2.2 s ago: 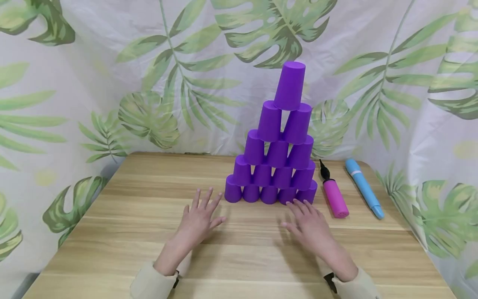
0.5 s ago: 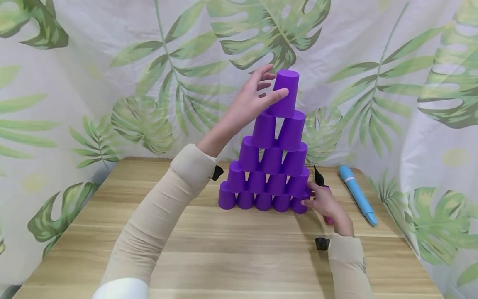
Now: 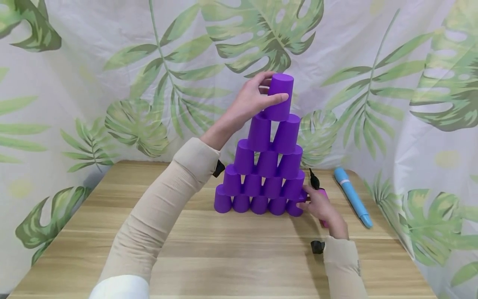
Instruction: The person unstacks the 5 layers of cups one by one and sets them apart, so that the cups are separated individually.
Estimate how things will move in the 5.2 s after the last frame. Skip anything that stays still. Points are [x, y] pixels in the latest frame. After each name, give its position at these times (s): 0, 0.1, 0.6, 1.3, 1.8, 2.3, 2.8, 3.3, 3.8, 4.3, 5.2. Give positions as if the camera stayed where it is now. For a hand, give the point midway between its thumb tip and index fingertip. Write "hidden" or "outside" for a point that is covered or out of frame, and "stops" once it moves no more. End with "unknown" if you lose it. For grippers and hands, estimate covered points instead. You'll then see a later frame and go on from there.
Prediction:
purple plastic cup: [279, 97] [279, 97] [268, 88] [211, 113] [199, 137] [193, 162] [176, 179] [153, 188] [138, 185] [140, 185] [136, 183]
left hand: [274, 86] [274, 87] [261, 80] [201, 105] [188, 129] [182, 155] [165, 172] [143, 181] [127, 179] [129, 179] [145, 143]

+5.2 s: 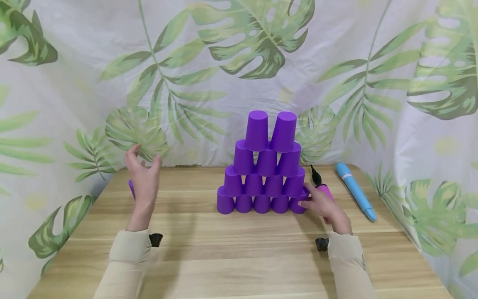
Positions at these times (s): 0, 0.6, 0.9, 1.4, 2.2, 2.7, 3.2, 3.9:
purple plastic cup: [257, 130] [257, 130] [257, 130] [256, 129] [240, 125] [199, 134] [176, 160] [170, 176]
left hand: [144, 149] [219, 128] [241, 119] [247, 122] [229, 118] [188, 128] [167, 154] [162, 171]

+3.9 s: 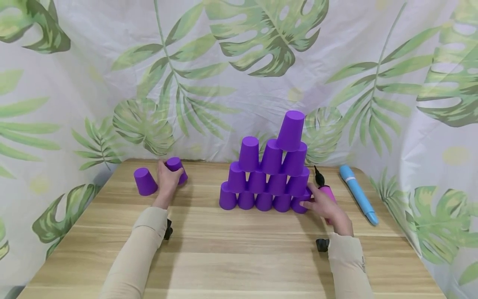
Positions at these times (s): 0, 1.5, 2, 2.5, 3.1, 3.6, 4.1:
purple plastic cup: [291, 130] [291, 130] [291, 130] [291, 130] [292, 131] [280, 127] [250, 120]
left hand: [167, 165] [178, 150] [249, 110] [281, 119] [284, 125] [272, 122] [241, 115]

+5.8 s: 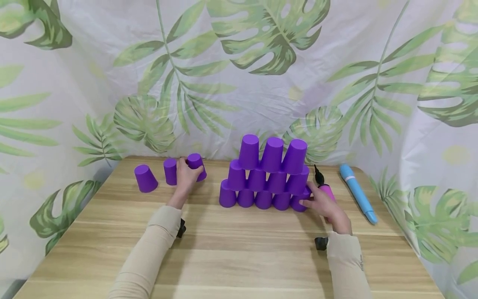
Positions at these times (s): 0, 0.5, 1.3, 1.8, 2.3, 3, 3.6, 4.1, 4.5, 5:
purple plastic cup: [249, 152] [249, 152] [249, 152] [249, 152] [251, 153] [241, 149] [194, 164] [157, 185] [151, 195] [149, 199]
left hand: [187, 163] [185, 167] [186, 164] [221, 137] [242, 143] [231, 142] [183, 158] [147, 180] [141, 189] [137, 193]

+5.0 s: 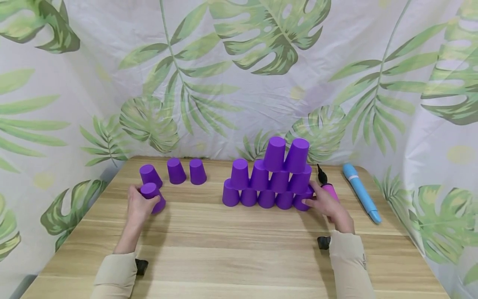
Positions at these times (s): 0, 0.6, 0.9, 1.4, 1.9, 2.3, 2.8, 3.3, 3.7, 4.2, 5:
purple plastic cup: [274, 154] [274, 154] [274, 154] [274, 154] [274, 154] [274, 154] [266, 148] [220, 145] [189, 164] [181, 183] [182, 187]
left hand: [142, 192] [142, 193] [143, 186] [201, 159] [259, 145] [267, 148] [257, 144] [211, 142] [181, 161] [172, 178] [172, 183]

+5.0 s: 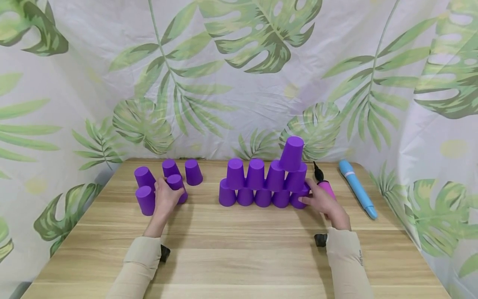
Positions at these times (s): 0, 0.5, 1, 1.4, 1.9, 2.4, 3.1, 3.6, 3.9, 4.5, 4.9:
purple plastic cup: [291, 154] [291, 154] [291, 154] [291, 154] [291, 153] [292, 152] [251, 143] [176, 160] [140, 185] [118, 214] [128, 219]
left hand: [167, 184] [166, 184] [190, 160] [262, 142] [283, 147] [284, 147] [242, 140] [167, 156] [132, 180] [107, 210] [119, 214]

